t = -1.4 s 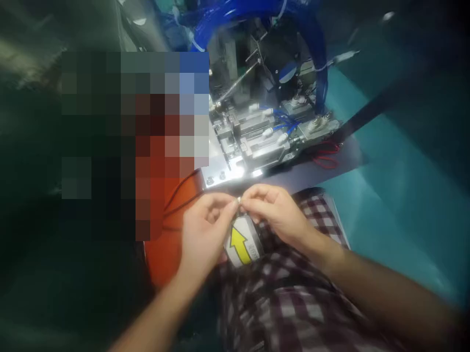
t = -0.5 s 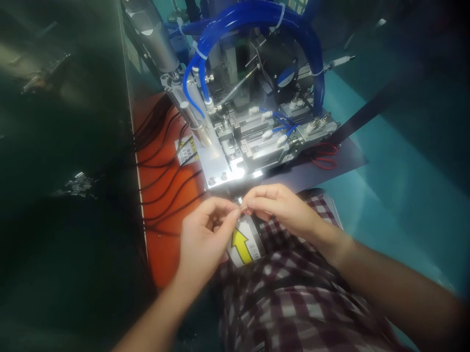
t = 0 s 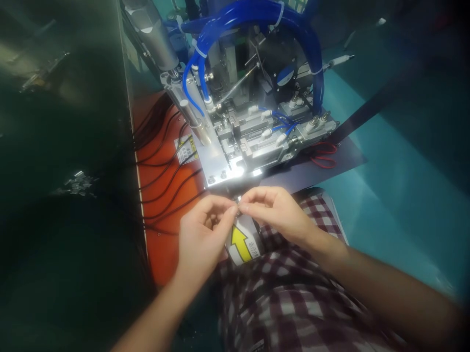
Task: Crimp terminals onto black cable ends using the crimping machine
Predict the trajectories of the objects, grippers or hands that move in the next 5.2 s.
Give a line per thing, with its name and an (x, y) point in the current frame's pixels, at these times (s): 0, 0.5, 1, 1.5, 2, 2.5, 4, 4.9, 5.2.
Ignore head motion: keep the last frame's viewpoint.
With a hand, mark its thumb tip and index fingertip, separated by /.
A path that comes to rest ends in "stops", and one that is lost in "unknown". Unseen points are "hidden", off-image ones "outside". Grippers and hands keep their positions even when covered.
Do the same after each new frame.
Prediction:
black cable with stripped end: (238, 205) (237, 204) (237, 204) (236, 205) (225, 206) (231, 206) (237, 201) stops
left hand: (238, 208)/(234, 210) (236, 207)/(231, 210) (236, 207)/(231, 211) (235, 206)/(230, 211) (226, 205)/(221, 210) (233, 207)/(229, 215) (222, 213)/(235, 204) stops
right hand: (238, 208)/(241, 211) (237, 205)/(239, 211) (241, 207)/(240, 210) (238, 208)/(239, 214) (229, 210)/(231, 219) (231, 208)/(235, 211) (244, 192)/(245, 200) (245, 198)/(245, 203) (244, 199)/(244, 201)

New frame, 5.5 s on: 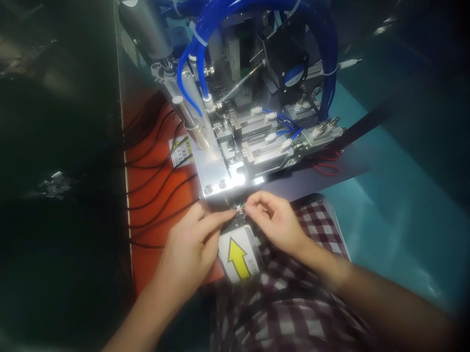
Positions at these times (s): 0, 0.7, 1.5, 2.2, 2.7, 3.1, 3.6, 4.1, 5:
left hand: (219, 224)/(234, 215) (217, 225)/(235, 215) (215, 225)/(233, 210) (214, 227)/(235, 211) (215, 228)/(235, 211) (214, 227)/(235, 211) (212, 227)/(236, 213) (211, 227)/(234, 211) (211, 231)/(234, 212)

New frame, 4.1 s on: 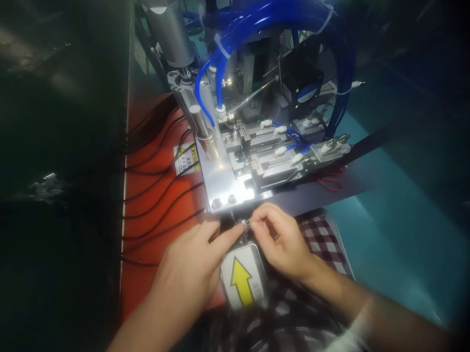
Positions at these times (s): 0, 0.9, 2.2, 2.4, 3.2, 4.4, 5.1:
left hand: (215, 244)/(240, 226) (214, 249)/(240, 228) (212, 260)/(239, 227) (212, 258)/(240, 227) (214, 251)/(240, 227) (212, 252)/(239, 227) (216, 245)/(241, 226)

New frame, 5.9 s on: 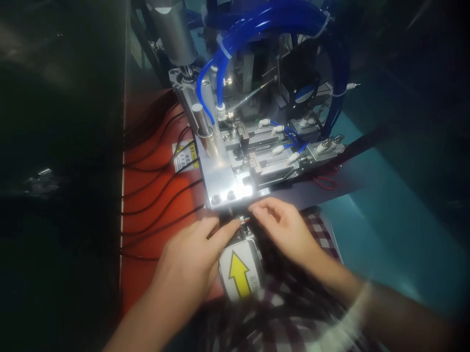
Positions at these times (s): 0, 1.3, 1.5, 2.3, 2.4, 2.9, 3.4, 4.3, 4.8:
black cable with stripped end: (241, 221) (231, 223) (231, 223) (243, 221) (243, 221) (240, 221) (238, 220) (235, 225) (240, 222)
left hand: (214, 241)/(236, 224) (218, 234)/(225, 230) (217, 234)/(228, 229) (216, 238)/(238, 221) (217, 239)/(238, 221) (217, 236)/(233, 223) (219, 235)/(232, 224) (206, 236)/(228, 228) (213, 235)/(236, 223)
right hand: (252, 208)/(248, 214) (246, 219)/(249, 222) (244, 217)/(248, 223) (245, 213)/(250, 224) (248, 214)/(251, 225) (248, 214)/(252, 227) (249, 216)/(253, 226) (243, 212)/(248, 224) (253, 207)/(250, 222)

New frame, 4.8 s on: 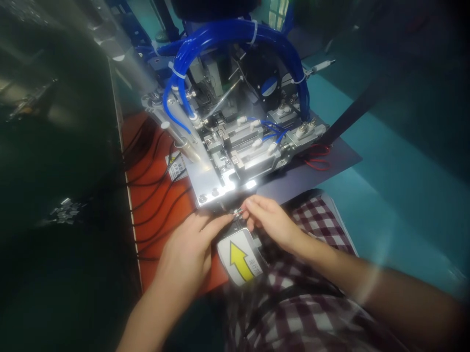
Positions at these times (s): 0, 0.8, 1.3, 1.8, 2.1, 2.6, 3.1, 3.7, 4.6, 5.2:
black cable with stripped end: (234, 216) (233, 217) (233, 216) (234, 217) (218, 222) (204, 234) (204, 233) (203, 235) (198, 236) (196, 238)
left hand: (210, 230)/(231, 217) (207, 232)/(230, 218) (207, 233)/(233, 219) (208, 232)/(231, 219) (208, 233)/(219, 226) (183, 250)/(193, 242) (182, 251)/(192, 242) (184, 251)/(194, 242) (168, 257)/(187, 243) (165, 255)/(189, 244)
right hand: (244, 200)/(243, 214) (237, 205)/(246, 218) (238, 206)/(244, 218) (235, 205)/(245, 220) (243, 200)/(243, 215) (243, 204)/(244, 216) (244, 205)/(247, 218) (238, 207)/(246, 218) (235, 211)/(244, 221) (248, 206)/(252, 216)

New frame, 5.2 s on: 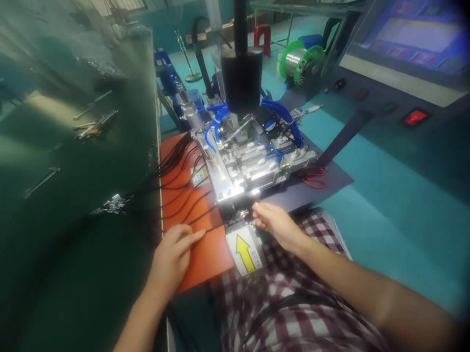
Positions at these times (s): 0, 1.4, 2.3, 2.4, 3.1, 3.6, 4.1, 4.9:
black cable with stripped end: (211, 230) (204, 211) (193, 222) stops
black cable with stripped end: hidden (180, 336) (186, 348) outside (206, 255) (241, 238) stops
left hand: (188, 238)/(206, 233) (190, 218)/(202, 215) (181, 244)/(191, 240) (194, 290)/(196, 297) (188, 263)/(199, 261) (238, 243)/(243, 251) (237, 243)/(240, 248) (241, 245)/(250, 229)
right hand: (252, 204)/(256, 216) (273, 281)/(284, 289) outside outside (249, 279)/(249, 277) (250, 238)/(248, 241) (254, 241)/(241, 236) (243, 237)/(244, 244)

